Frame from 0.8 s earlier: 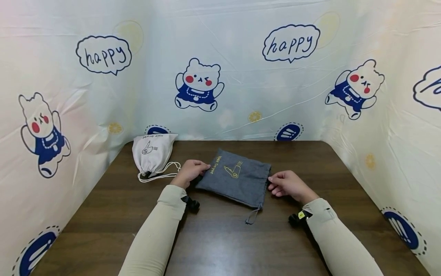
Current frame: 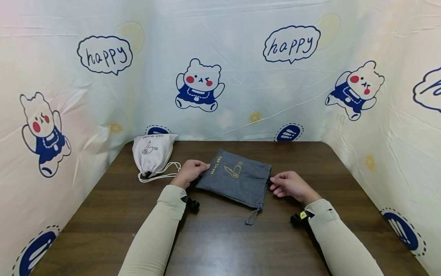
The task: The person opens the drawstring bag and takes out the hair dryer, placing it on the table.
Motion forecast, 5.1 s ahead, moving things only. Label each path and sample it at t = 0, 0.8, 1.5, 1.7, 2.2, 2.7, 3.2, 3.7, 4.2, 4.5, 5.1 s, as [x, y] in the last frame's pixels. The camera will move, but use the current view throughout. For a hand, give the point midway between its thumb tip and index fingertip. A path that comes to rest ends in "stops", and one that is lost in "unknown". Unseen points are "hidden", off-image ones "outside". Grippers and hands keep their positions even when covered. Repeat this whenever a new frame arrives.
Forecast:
pink hair dryer: hidden [270, 178] [271, 179] [271, 178] [272, 178] [272, 178] [273, 178] [275, 178] [277, 179] [278, 179] [281, 179]
left hand: [202, 167] [202, 167] [196, 177] stops
right hand: [265, 181] [268, 182] [269, 181] [269, 181] [272, 181] [273, 182] [275, 182] [278, 184] [281, 184] [282, 184] [285, 185]

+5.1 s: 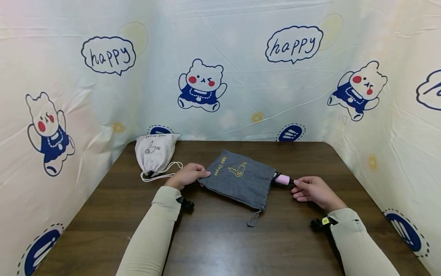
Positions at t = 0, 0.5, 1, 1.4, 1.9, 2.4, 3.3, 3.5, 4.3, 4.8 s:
right hand: [287, 185] [291, 185] [294, 185] [298, 185] [299, 185] [295, 179] [292, 175] [293, 175] [294, 173] [296, 172]

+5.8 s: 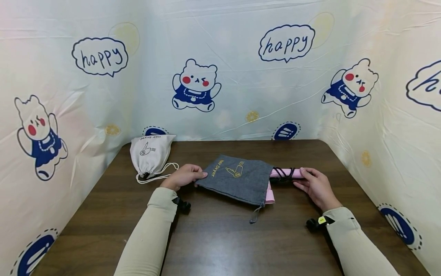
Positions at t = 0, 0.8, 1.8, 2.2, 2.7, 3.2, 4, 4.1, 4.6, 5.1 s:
right hand: [295, 169] [295, 168] [295, 168] [296, 168] [296, 168] [298, 168] [300, 168] [300, 168] [305, 168] [310, 167]

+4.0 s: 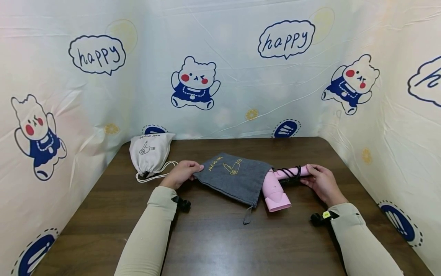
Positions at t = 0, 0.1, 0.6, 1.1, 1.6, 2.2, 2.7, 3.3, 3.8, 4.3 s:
pink hair dryer: [278, 179] [278, 179] [281, 177] [283, 175] [285, 169] [288, 162] [293, 156] [303, 150] [310, 148] [309, 147]
right hand: [300, 166] [300, 166] [306, 166] [311, 165] [316, 164] [321, 163] [324, 163] [329, 163] [326, 166] [323, 169]

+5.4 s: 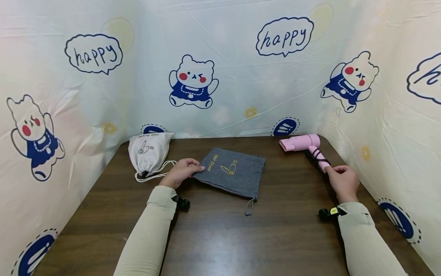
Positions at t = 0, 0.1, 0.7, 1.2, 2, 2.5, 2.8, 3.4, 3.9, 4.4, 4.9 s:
gray drawstring bag: [232, 171] [231, 171] [232, 171] [231, 171] [236, 174] [245, 174] [254, 173] [263, 171] [270, 170] [274, 166] [277, 165]
left hand: [196, 167] [196, 167] [201, 169] [209, 184] [211, 186] [220, 183] [228, 178] [238, 174] [245, 169] [250, 165] [252, 163]
right hand: [324, 168] [324, 167] [259, 166] [231, 179] [234, 183] [243, 184] [251, 183] [260, 182] [266, 179] [270, 176] [272, 173]

